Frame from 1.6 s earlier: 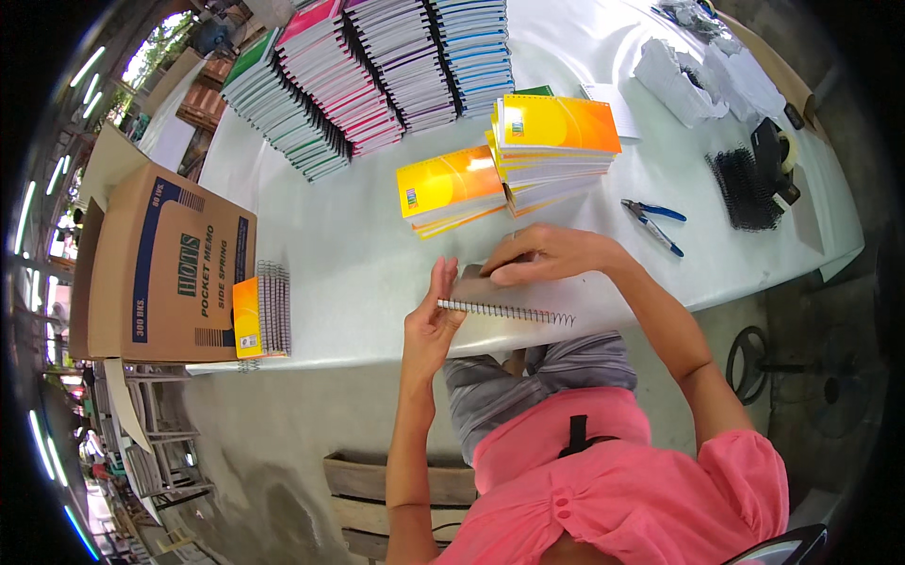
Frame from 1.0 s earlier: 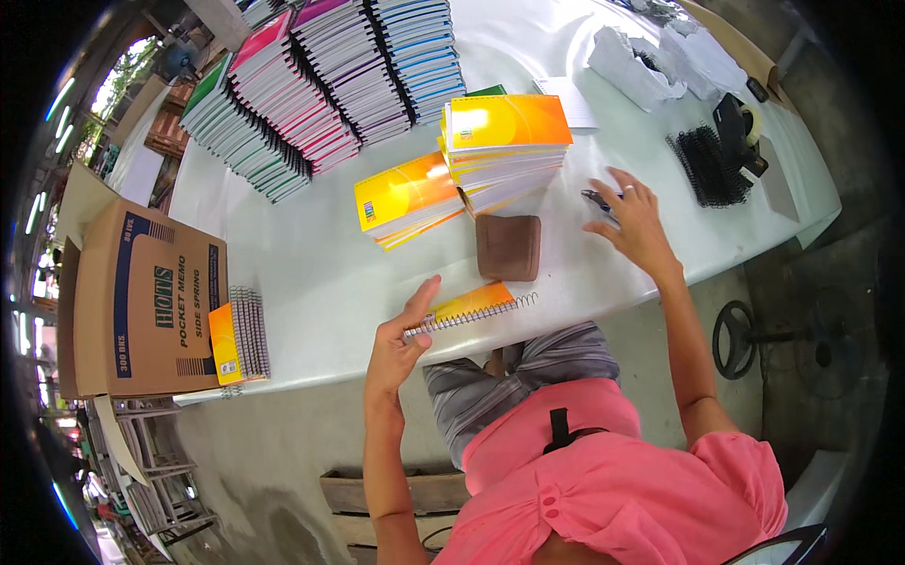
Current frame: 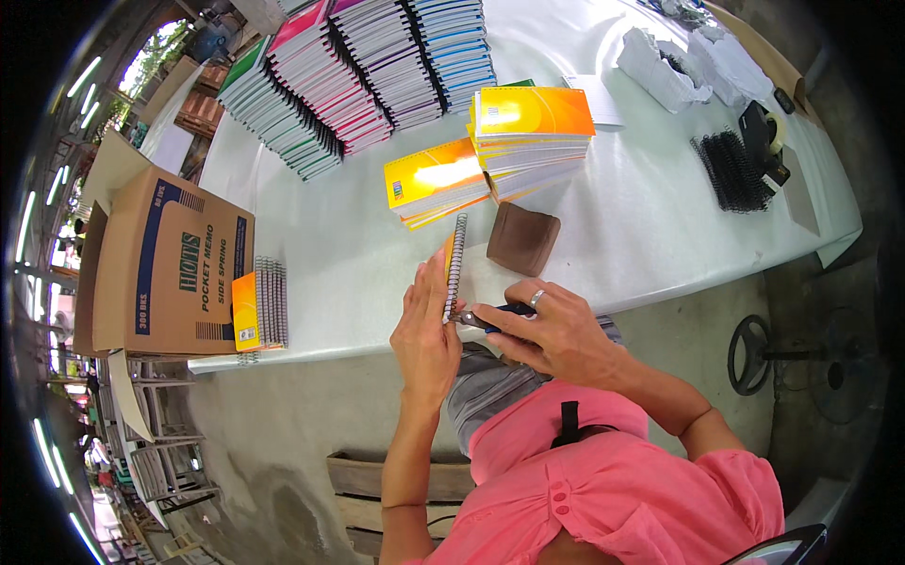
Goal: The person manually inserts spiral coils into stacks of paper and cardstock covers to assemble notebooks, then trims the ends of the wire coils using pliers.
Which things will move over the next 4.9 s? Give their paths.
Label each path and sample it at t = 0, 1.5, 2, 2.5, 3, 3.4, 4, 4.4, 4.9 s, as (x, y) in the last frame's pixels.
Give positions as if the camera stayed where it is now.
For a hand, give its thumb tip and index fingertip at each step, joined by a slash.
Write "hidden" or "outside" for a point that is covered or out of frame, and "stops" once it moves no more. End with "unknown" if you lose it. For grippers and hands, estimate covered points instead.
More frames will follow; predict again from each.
yellow-orange pocket notebook: (452, 268) (216, 300) (246, 314) stops
yellow-orange pocket notebook: (433, 171) (433, 171) (433, 171) (433, 171) (431, 172) (417, 183) (447, 291) (470, 278) (476, 284)
blue-handled pliers: (491, 316) (622, 198) stops
left hand: (441, 315)/(438, 252) (215, 360)/(200, 347) (279, 344)/(261, 321) (441, 215)/(417, 162) (428, 201)/(429, 169) (407, 223)/(411, 193) (437, 301)/(360, 265) (482, 280)/(473, 233) (487, 283)/(489, 243)
right hand: (496, 340)/(478, 309) (239, 313)/(223, 304) (417, 301)/(396, 286) (506, 282)/(487, 263) (501, 282)/(495, 267) (492, 246)/(482, 237) (482, 288)/(479, 272) (576, 211)/(573, 194) (700, 144)/(702, 141)

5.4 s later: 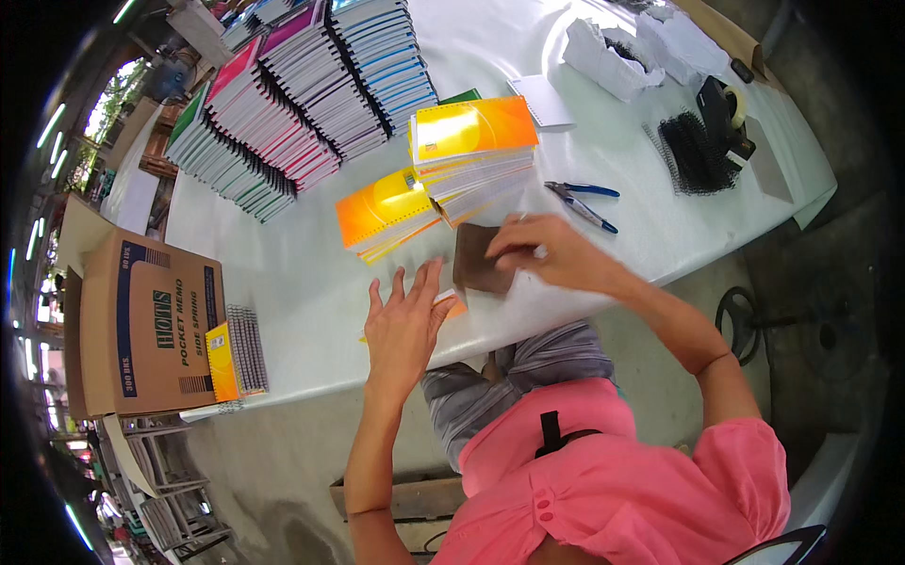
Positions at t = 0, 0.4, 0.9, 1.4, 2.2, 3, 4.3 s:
brown rubber pad: (482, 258) (482, 258) (482, 258) (484, 253) (459, 256) (441, 259) (506, 243)
black wire spiral coil: (520, 256) (513, 260) (501, 276) (509, 294) (489, 274) (459, 282) (427, 298)
left hand: (452, 300)/(436, 257) (453, 299)/(434, 254) (464, 304)/(448, 255) (459, 322)/(436, 257) (435, 308)/(407, 238) (418, 307)/(350, 254) (408, 317)/(401, 268)
right hand: (512, 251)/(502, 241) (477, 278)/(470, 266) (472, 290)/(471, 281) (496, 283)/(488, 255) (463, 244)/(458, 255) (459, 257)/(445, 259) (539, 264)/(525, 229)

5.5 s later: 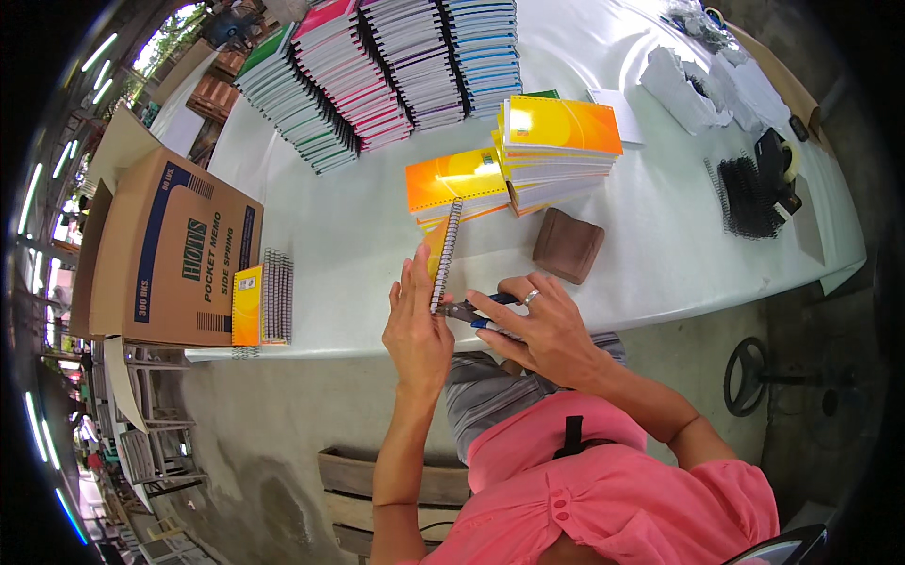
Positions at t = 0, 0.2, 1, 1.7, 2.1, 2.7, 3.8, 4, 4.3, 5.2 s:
yellow-orange pocket notebook: (444, 254) (443, 253) (247, 304) stops
yellow-orange pocket notebook: (454, 178) (454, 178) (454, 178) (458, 183) (454, 176) (456, 170) (516, 362) (492, 312) (477, 288) (513, 291)
blue-handled pliers: (477, 311) (471, 315) (663, 218) stops
left hand: (434, 304)/(420, 251) (432, 306)/(422, 249) (278, 345)/(256, 304) (470, 211)/(471, 172) (460, 201)/(463, 165) (454, 193)/(470, 157) (487, 369)/(535, 367) (467, 332)/(485, 283) (473, 300)/(403, 252) (510, 289)/(521, 254)
right hand: (487, 334)/(474, 295) (486, 329)/(470, 295) (665, 227)/(668, 206) (598, 263)/(594, 241) (537, 271)/(533, 254) (536, 279)/(534, 266) (501, 279)/(476, 259) (515, 299)/(499, 290) (503, 287)/(503, 273) (699, 173)/(707, 170)

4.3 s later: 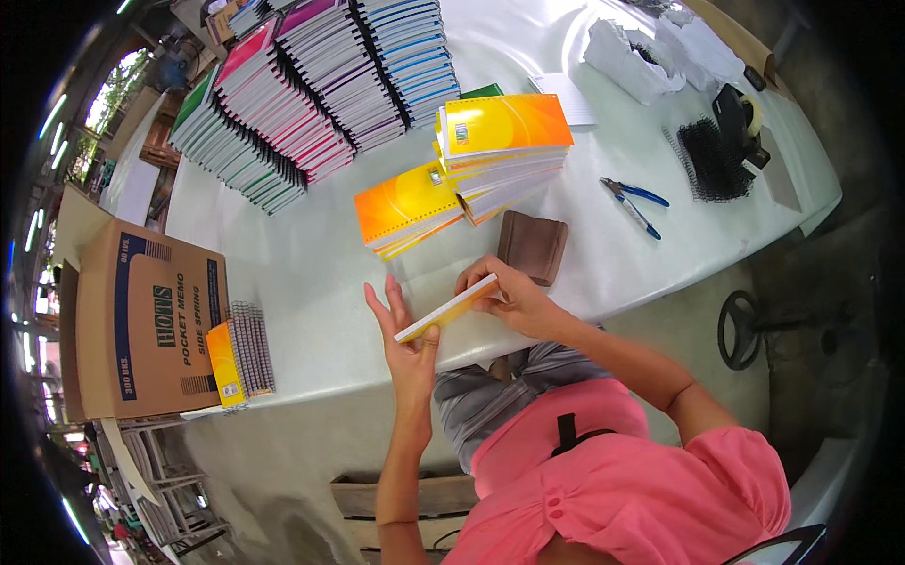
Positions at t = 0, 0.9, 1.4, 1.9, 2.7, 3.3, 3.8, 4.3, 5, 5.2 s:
yellow-orange pocket notebook: (445, 309) (465, 309) (462, 304) (458, 301) (452, 311) (458, 302) (455, 301) (460, 295) (460, 303) (463, 293)
brown rubber pad: (533, 246) (533, 246) (533, 246) (533, 246) (512, 275) (497, 269) (473, 281) (470, 263) (485, 264) (548, 232)
black wire spiral coil: hidden (682, 138) (560, 257) (543, 277) (539, 286) (528, 281) (501, 291) (487, 287) (470, 303) (463, 294)
left hand: (443, 324)/(366, 283) (480, 303)/(485, 266) (491, 298)/(481, 253) (495, 300)/(483, 253) (487, 318)/(464, 247) (478, 312)/(450, 242) (456, 313)/(407, 241) (452, 307)/(381, 255) (441, 316)/(399, 259) (443, 323)/(434, 274)
right hand: (473, 301)/(470, 287) (661, 143)/(668, 138) (530, 272)/(519, 257) (515, 290)/(512, 281) (542, 279)/(512, 268) (537, 265)/(498, 264) (509, 275)/(480, 267) (500, 271)/(470, 265) (520, 284)/(487, 263) (566, 276)/(544, 241)

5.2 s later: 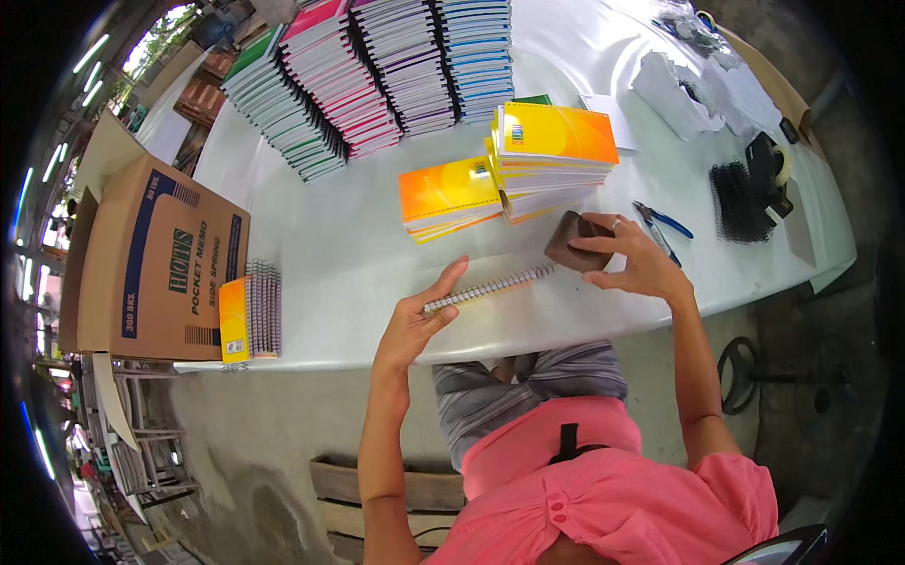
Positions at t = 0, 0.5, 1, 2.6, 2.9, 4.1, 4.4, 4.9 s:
yellow-orange pocket notebook: (484, 290) (470, 270) (468, 273) (245, 316) (231, 323) stops
yellow-orange pocket notebook: (448, 188) (448, 188) (448, 188) (448, 188) (448, 188) (441, 191) (440, 173) (493, 313)
blue-handled pliers: (660, 226) (661, 225) (529, 328) (662, 218) stops
black wire spiral coil: (489, 288) (474, 270) (480, 275) hidden hidden hidden hidden hidden
left hand: (467, 313)/(463, 265) (477, 301)/(448, 256) (482, 305)/(464, 263) (223, 377)/(207, 341) (236, 378)/(236, 371) (433, 296)/(382, 264) (486, 263)/(433, 218) (483, 334)/(479, 286)
right hand: (589, 287)/(573, 251) (657, 244)/(657, 215) (533, 349)/(518, 319) (266, 326)/(235, 303) (259, 337)/(234, 338) (462, 211)/(446, 195) (441, 203)/(435, 185) (508, 309)/(510, 277)

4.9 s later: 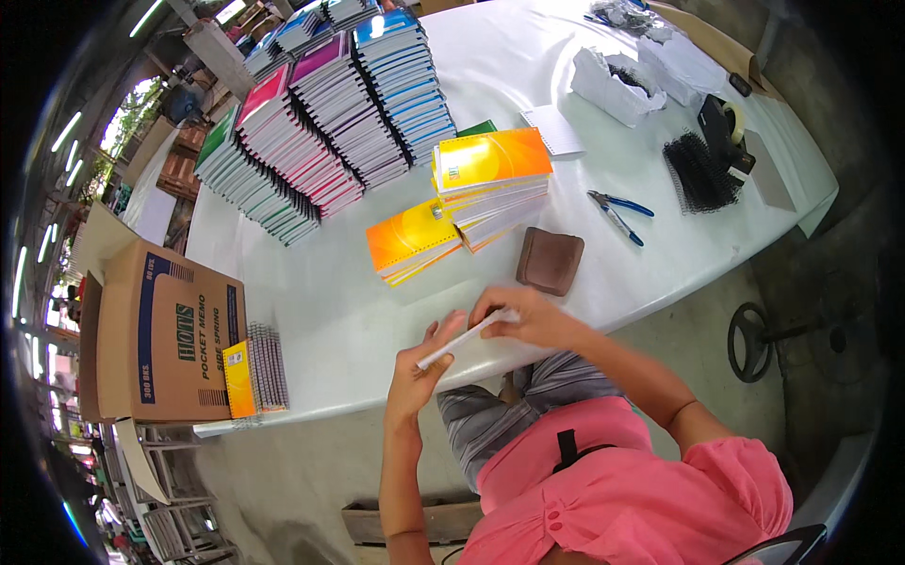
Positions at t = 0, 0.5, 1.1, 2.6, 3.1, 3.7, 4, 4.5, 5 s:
yellow-orange pocket notebook: (464, 338) (442, 326) (462, 326) (469, 324) (470, 325) (467, 325) (468, 328) (467, 335) (461, 340)
black wire spiral coil: hidden hidden hidden (559, 271) (523, 292) (527, 296) (538, 295) (533, 317) (535, 311)
left hand: (461, 359)/(452, 316) (437, 342)/(385, 300) (478, 333)/(482, 291) (478, 322)/(470, 281) (479, 321)/(470, 279) (478, 322)/(471, 279) (486, 325)/(482, 282) (488, 335)/(491, 298) (494, 346)/(490, 292)
right hand: (481, 331)/(477, 302) (463, 331)/(467, 316) (576, 240)/(575, 226) (539, 277)/(524, 260) (515, 301)/(500, 295) (512, 308)/(502, 303) (506, 318)/(501, 302) (509, 334)/(507, 318) (548, 286)/(539, 263)

